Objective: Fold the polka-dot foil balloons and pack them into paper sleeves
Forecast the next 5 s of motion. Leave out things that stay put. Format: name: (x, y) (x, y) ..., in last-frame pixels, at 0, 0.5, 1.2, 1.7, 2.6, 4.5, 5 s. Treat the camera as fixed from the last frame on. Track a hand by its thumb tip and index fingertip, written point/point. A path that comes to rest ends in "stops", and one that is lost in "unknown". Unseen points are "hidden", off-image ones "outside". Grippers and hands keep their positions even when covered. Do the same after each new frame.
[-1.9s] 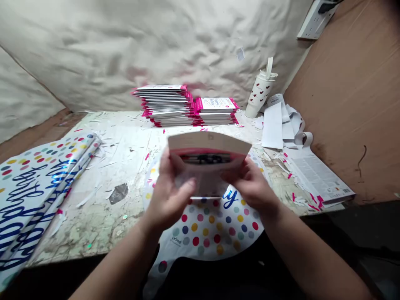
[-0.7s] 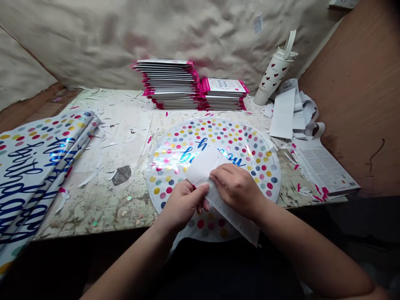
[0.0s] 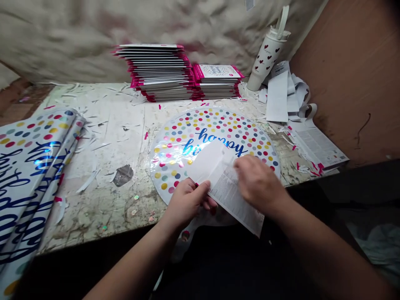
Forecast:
white and pink paper sleeve: (226, 187) (255, 188) (234, 180) (230, 173) (238, 175) (152, 38) (146, 43)
left hand: (213, 182)/(215, 198) (239, 215)/(234, 204) (228, 222)/(236, 212) (230, 197)/(232, 188) (229, 220)/(228, 217) (141, 41)/(145, 36) (215, 150)/(224, 146)
right hand: (246, 174)/(240, 177) (258, 221)/(249, 203) (254, 217)/(240, 208) (246, 196)/(244, 192) (266, 204)/(251, 194) unknown

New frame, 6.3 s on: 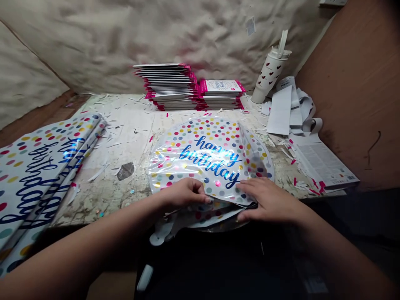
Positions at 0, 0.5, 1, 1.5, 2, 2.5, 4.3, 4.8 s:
polka-dot foil birthday balloon: (211, 165) (211, 161) (208, 158) (205, 155) (206, 159) (210, 151) (198, 145) (186, 141)
left hand: (211, 200)/(201, 201) (193, 202)/(201, 195) (174, 195)/(181, 183) (166, 196)/(186, 187) (162, 197)/(179, 191) (162, 153)/(159, 161) (219, 179)/(215, 161) (155, 166)/(164, 158)
right hand: (241, 219)/(235, 189) (217, 190)/(217, 194) (235, 205)/(223, 190) (260, 183)/(242, 174) (264, 187)/(245, 175) (254, 150)/(261, 159) (196, 147)/(205, 129) (171, 171)/(163, 156)

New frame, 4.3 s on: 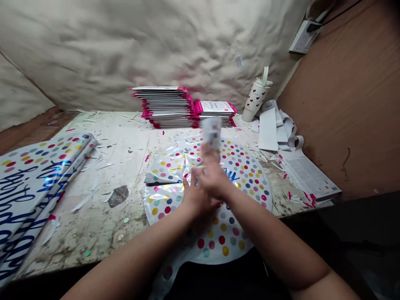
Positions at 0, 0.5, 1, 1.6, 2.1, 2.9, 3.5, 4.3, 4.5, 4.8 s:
polka-dot foil birthday balloon: (197, 163) (182, 159) (189, 155) (209, 165) (197, 176) (185, 178) (200, 196) stops
left hand: (221, 198)/(215, 179) (155, 188)/(164, 179) (197, 188)/(196, 175) (231, 178)/(228, 162) unknown
right hand: (199, 167)/(206, 149) (171, 193)/(163, 177) (210, 166)/(220, 142) (260, 157)/(262, 150) (188, 199)/(184, 182) (195, 200)/(185, 184) (229, 200)/(219, 195) (239, 177)/(226, 171) (237, 174)/(228, 167) (236, 199)/(233, 172)

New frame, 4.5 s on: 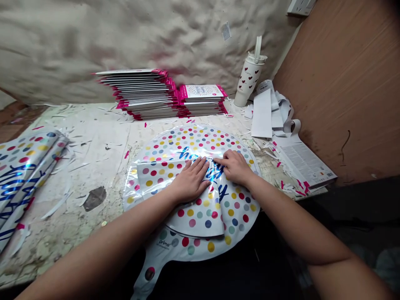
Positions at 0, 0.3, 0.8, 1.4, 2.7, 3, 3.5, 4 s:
polka-dot foil birthday balloon: (186, 192) (186, 190) (185, 194) (176, 189) (203, 215) (202, 215) (195, 183) (197, 178)
left hand: (210, 182)/(210, 164) (214, 176)/(215, 159) (215, 183)/(215, 164) (145, 194)/(152, 177) (188, 217)/(203, 203) (181, 224)/(196, 213) (185, 189)/(177, 193) (192, 183)/(188, 183)
right hand: (225, 166)/(216, 160) (224, 194)/(221, 165) (222, 207)/(212, 208) (208, 165)/(215, 174) (221, 205)/(223, 180) (218, 216)/(207, 215) (197, 185)/(195, 169) (229, 178)/(227, 157)

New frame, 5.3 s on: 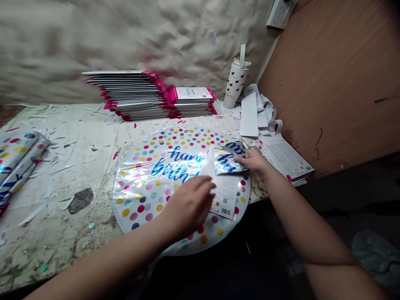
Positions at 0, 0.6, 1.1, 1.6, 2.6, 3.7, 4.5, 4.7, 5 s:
polka-dot foil birthday balloon: (230, 159) (225, 162) (224, 178) hidden hidden hidden hidden hidden hidden
white and pink paper sleeve: (220, 190) (193, 217) (197, 225) (199, 211) (203, 193) (187, 186) (187, 186) (187, 180) (185, 178)
left hand: (211, 199)/(216, 185) (204, 190)/(205, 189) (213, 193)/(210, 191) (205, 184)/(209, 181) (183, 185)/(181, 193) (172, 193)/(176, 204) (182, 227)/(190, 217) (184, 215)/(186, 212) (182, 207)/(189, 198)
right hand: (230, 163)/(231, 162) (229, 163)/(229, 161) (225, 179)/(226, 177) (214, 175)/(214, 176) (216, 149)/(215, 159) (234, 198)/(240, 203) (207, 224)/(198, 221) (205, 207)/(204, 210) (202, 199)/(194, 192)

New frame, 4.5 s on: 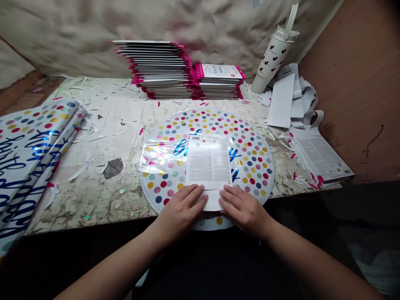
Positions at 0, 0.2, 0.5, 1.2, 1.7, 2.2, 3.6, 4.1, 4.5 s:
white and pink paper sleeve: (208, 169) (209, 163) (206, 160) (216, 167) (218, 163) (249, 151) (147, 35) stops
polka-dot foil birthday balloon: (207, 163) (207, 163) (207, 163) (207, 163) (207, 163) (207, 163) (209, 160) (209, 154) (204, 168)
left hand: (201, 207)/(209, 198) (204, 196)/(206, 194) (202, 188)/(209, 181) (200, 184)/(198, 186) (205, 183)/(204, 189) (211, 166)/(227, 130) (204, 212)/(199, 215) (153, 178)/(160, 162) (152, 190)/(168, 178)
right hand: (226, 209)/(217, 204) (226, 192)/(224, 195) (222, 184)/(214, 176) (222, 206)/(209, 196) (218, 186)/(218, 190) (263, 158)/(257, 147) (248, 205)/(229, 197) (239, 185)/(223, 182) (259, 192)/(247, 175)

